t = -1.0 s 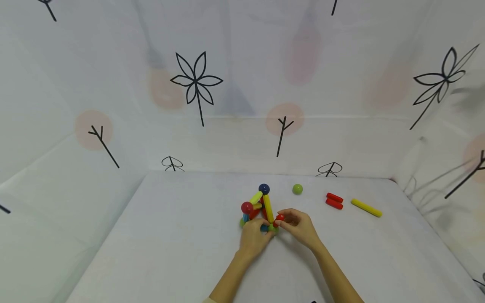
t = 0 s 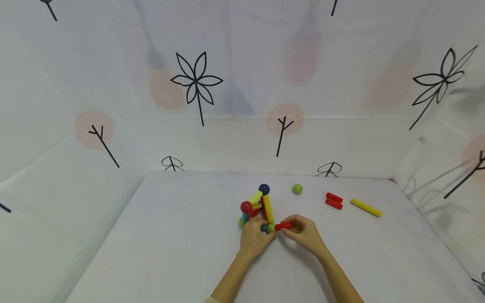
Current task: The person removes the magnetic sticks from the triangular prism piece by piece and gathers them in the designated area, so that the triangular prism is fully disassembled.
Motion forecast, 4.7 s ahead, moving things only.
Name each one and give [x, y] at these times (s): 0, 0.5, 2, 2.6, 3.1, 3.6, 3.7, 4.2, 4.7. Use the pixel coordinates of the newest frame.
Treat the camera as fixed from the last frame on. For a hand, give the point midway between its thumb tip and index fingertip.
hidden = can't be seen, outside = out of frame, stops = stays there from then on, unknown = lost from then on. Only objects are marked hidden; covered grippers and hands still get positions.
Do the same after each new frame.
short red magnetic stick: [283, 226] [286, 229] [311, 217] [331, 214] [330, 209] stops
right hand: [290, 228] [292, 231] [318, 219] [338, 214] [342, 212] [345, 210] [346, 210] [340, 207] [309, 200]

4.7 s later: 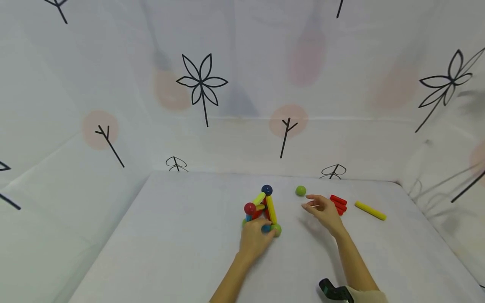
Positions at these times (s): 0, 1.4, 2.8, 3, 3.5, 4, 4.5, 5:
dark blue magnetic ball: [267, 190] [270, 193] [276, 200] [277, 200] [282, 199] [279, 201] [283, 195] [297, 204]
long yellow magnetic stick: [271, 210] [271, 214] [272, 222] stops
short red magnetic stick: [265, 202] [267, 206] hidden hidden [274, 209] stops
left hand: [281, 227] [265, 202] [269, 206] stops
right hand: [312, 202] [281, 196] [280, 200] [280, 200] [283, 199] [283, 198] [289, 191] [303, 202]

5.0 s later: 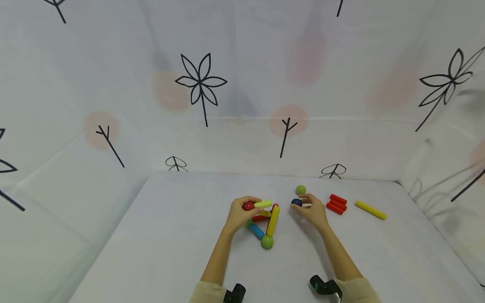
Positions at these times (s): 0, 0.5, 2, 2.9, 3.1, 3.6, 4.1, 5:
dark blue magnetic ball: [296, 204] [294, 204] [291, 194] stops
short lime green magnetic stick: [263, 204] [263, 204] [263, 204] [262, 205] [263, 205] [263, 205] [265, 205] [312, 210]
left hand: [268, 206] [268, 206] [268, 206] [259, 206] stops
right hand: [302, 202] [301, 203] [300, 194] [278, 198] [272, 201] [269, 206] [270, 207] [319, 210]

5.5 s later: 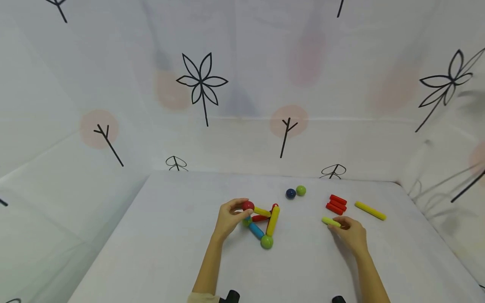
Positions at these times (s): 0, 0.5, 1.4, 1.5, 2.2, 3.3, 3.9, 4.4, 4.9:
short lime green magnetic stick: [331, 222] [331, 218] [330, 210] stops
left hand: [257, 207] [257, 207] [257, 207] [257, 206] [257, 206] [253, 218] [266, 233] stops
right hand: [340, 224] [343, 221] [344, 216] [345, 216] [299, 211] [280, 217] [280, 217] [278, 217] [282, 230]

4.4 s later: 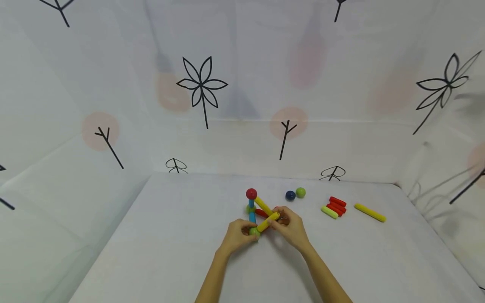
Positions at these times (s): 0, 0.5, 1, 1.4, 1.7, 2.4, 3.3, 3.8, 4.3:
long yellow magnetic stick: [268, 222] [273, 231] [274, 234] [273, 237] [278, 230] [344, 225] [367, 223] [367, 217] [366, 217]
right hand: [278, 218] [282, 232] [283, 235] [281, 240] [289, 233] [356, 228] [386, 228] [388, 225] [391, 222]

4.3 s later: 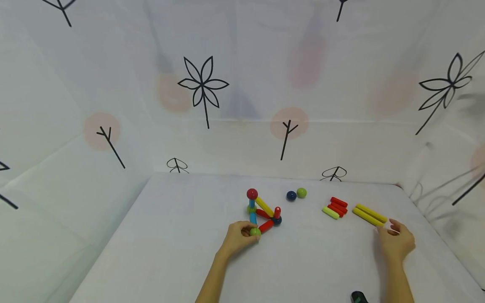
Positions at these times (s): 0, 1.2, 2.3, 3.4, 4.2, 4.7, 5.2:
short red magnetic stick: [277, 213] [278, 213] [285, 220] [286, 224] [312, 219] [327, 219] [329, 216]
left hand: [265, 234] [265, 234] [256, 227] stops
right hand: [393, 223] [284, 211] [290, 220] [291, 227] [319, 222] [335, 220] [342, 220]

